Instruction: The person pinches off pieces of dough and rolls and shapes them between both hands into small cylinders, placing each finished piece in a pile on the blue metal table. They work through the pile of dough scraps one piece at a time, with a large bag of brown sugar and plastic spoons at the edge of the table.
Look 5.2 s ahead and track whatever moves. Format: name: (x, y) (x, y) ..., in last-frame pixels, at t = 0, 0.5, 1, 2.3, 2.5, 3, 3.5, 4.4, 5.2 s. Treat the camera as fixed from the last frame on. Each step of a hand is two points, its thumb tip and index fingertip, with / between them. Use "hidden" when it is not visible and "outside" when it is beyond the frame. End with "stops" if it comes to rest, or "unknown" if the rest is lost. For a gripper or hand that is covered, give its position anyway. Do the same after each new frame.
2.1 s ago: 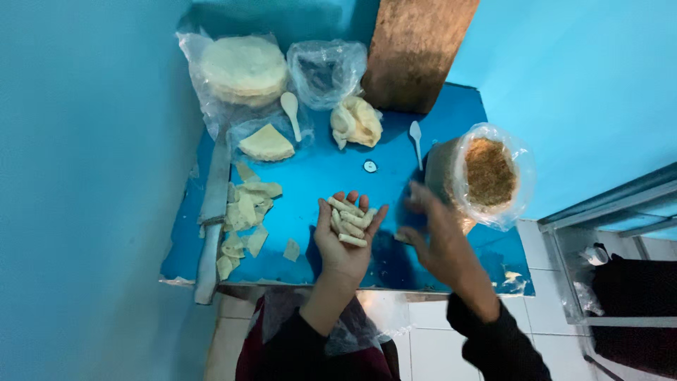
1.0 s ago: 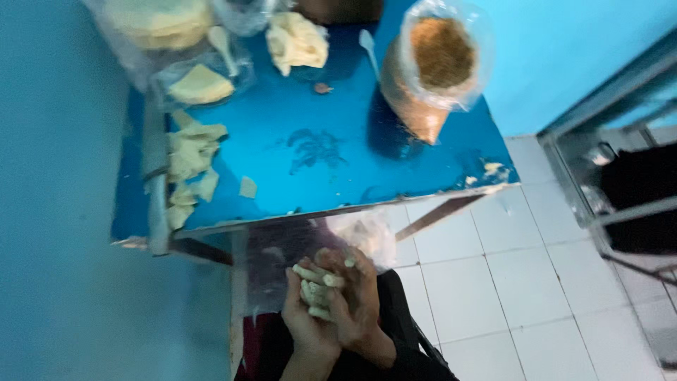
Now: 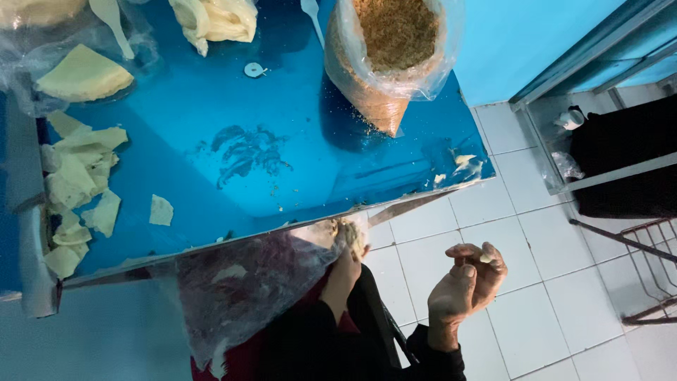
bunch of small dough rolls: (354, 239) (334, 231) (334, 231) hidden hidden hidden hidden hidden hidden
wedge-shaped stack of dough wrappers: (85, 75) (85, 75) (85, 75) (85, 75) (85, 75) (85, 75) (85, 75) (91, 20) (191, 245)
left hand: (342, 211)/(355, 213) (345, 232)/(353, 231) (231, 317)/(240, 301) (195, 336)/(198, 327) (203, 325)/(208, 319) (216, 299)/(175, 289) (256, 295)/(234, 269) (128, 161)/(158, 125) (129, 191)/(170, 125)
right hand: (472, 267)/(487, 254) (479, 264)/(490, 252) (394, 225)/(401, 225) (372, 224)/(380, 219) (377, 224)/(386, 218) (457, 234)/(471, 237) (440, 99)/(482, 56) (105, 11)/outside (237, 207)/(216, 146)

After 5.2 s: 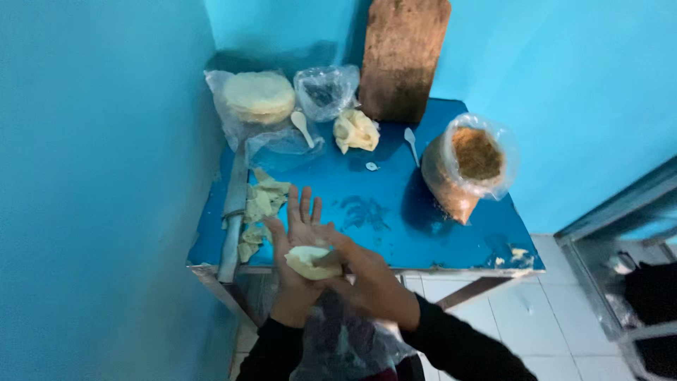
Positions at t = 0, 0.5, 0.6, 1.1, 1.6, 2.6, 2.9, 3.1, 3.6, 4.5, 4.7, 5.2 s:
wedge-shaped stack of dough wrappers: (312, 262) (376, 210) (354, 266) (392, 227) (327, 213) (453, 256) (453, 217) (394, 240) (345, 261) (353, 266) stops
left hand: (275, 220)/(302, 188) (262, 228)/(279, 192) (245, 236)/(262, 201) (318, 248)/(315, 233) (281, 215)/(286, 202) (309, 264)/(311, 253) (321, 265)/(325, 254) (339, 253)/(350, 235) (338, 272)/(345, 255) (338, 276)/(353, 264) (335, 273)/(350, 263) (352, 282)/(357, 277)
right hand: (332, 252)/(338, 204) (375, 220)/(401, 166) (369, 254)/(382, 196) (390, 232)/(400, 189) (338, 200)/(349, 160) (465, 245)/(459, 213) (472, 216)/(475, 191) (414, 238)/(430, 207) (360, 263)/(374, 223) (365, 274)/(388, 232) (365, 279)/(387, 237) (359, 280)/(390, 240)

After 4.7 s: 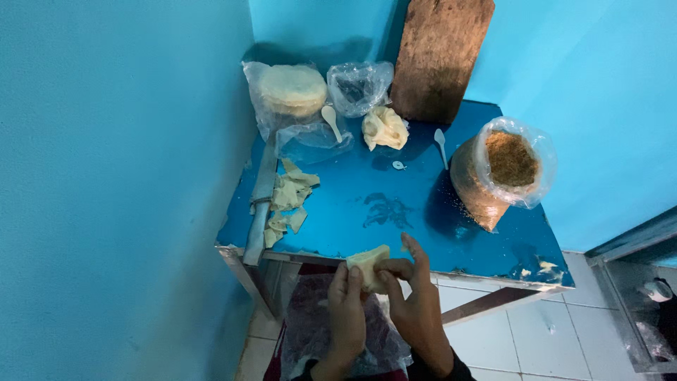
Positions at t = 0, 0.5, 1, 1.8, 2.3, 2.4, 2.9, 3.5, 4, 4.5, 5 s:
wedge-shaped stack of dough wrappers: (368, 267) (367, 264) (364, 271) (327, 212) (319, 207) stops
thin dough wrapper: hidden hidden hidden (433, 264) (396, 272) (388, 267) (392, 272) (442, 237) (387, 221) (390, 223) (391, 228)
thin dough wrapper: hidden hidden hidden hidden hidden hidden hidden (353, 246) (337, 222) stops
left hand: (352, 267)/(367, 259) (368, 278)/(373, 274) (356, 273)/(366, 268) (324, 208)/(298, 191) (388, 262)/(388, 263) (383, 256)/(383, 257) (388, 268)/(385, 268) (338, 241)/(335, 237) (393, 248)/(381, 208) (374, 240)/(377, 237) (387, 264)/(390, 241)
right hand: (382, 276)/(407, 236) (375, 277)/(410, 240) (387, 276)/(405, 244) (455, 260)/(464, 235) (407, 267)/(432, 236) (397, 276)/(427, 236) (404, 272)/(416, 242) (461, 239)/(476, 212) (398, 221)/(411, 178) (412, 232)/(417, 186) (424, 237)/(412, 201)

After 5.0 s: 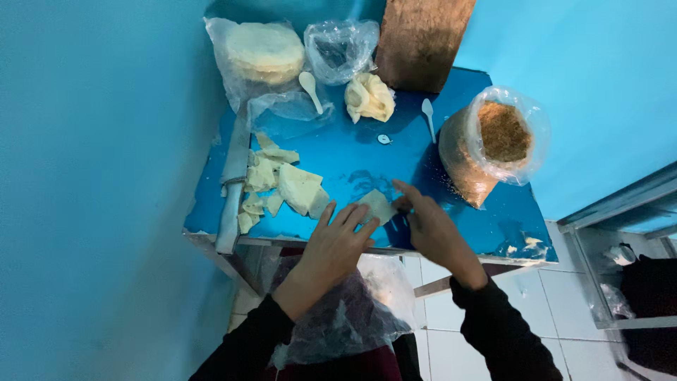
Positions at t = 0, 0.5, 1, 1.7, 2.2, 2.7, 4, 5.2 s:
left hand: (372, 243)/(374, 219) (377, 252)/(381, 224) (378, 254)/(383, 224) (377, 253)/(383, 225) (367, 251)/(376, 225) (352, 228)/(356, 211) (362, 211)/(354, 205) (365, 207)/(364, 206)
right hand: (409, 214)/(397, 178) (416, 214)/(381, 183) (414, 194)/(380, 185) (399, 204)/(373, 188) (470, 146)/(465, 122) (470, 128)/(477, 106) (400, 216)/(399, 178) (383, 213)/(367, 170)

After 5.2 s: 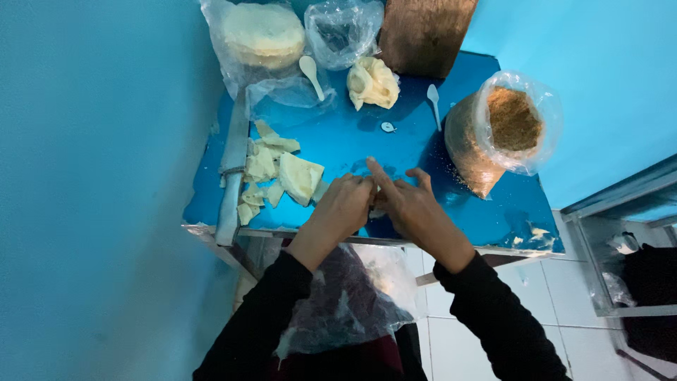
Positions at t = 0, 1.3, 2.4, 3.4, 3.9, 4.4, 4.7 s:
thin dough wrapper: (377, 201) (381, 193) (378, 189) (434, 194) stops
thin dough wrapper: (320, 190) (320, 190) (320, 190) (320, 190) (358, 198) (384, 189) (380, 200)
left hand: (367, 197)/(367, 196) (366, 198)/(371, 191) (364, 204)/(366, 193) (308, 170)/(312, 153) (356, 184)/(350, 165) (377, 193)/(373, 164) (353, 203)/(355, 177)
right hand: (386, 203)/(370, 159) (384, 198)/(388, 146) (399, 215)/(389, 175) (376, 203)/(382, 157) (366, 197)/(371, 146) (390, 196)/(398, 144) (417, 198)/(406, 161)

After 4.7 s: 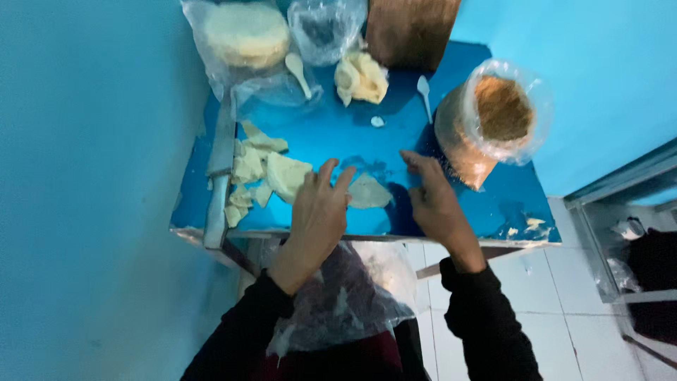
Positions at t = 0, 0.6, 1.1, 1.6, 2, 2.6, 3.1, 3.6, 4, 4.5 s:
left hand: (347, 199)/(348, 173) (365, 232)/(369, 208) (361, 231)/(366, 208) (367, 237)/(371, 209) (370, 235)/(374, 208) (362, 231)/(368, 206) (354, 204)/(342, 197) (355, 202)/(343, 201) (359, 197)/(348, 198) (365, 217)/(368, 199)
right hand: (411, 191)/(398, 155) (504, 224)/(484, 193) (551, 247)/(523, 231) (400, 193)/(368, 177) (402, 190)/(381, 174) (484, 125)/(493, 93) (488, 117)/(504, 80) (390, 205)/(375, 171) (399, 205)/(399, 161) (400, 210)/(389, 161)

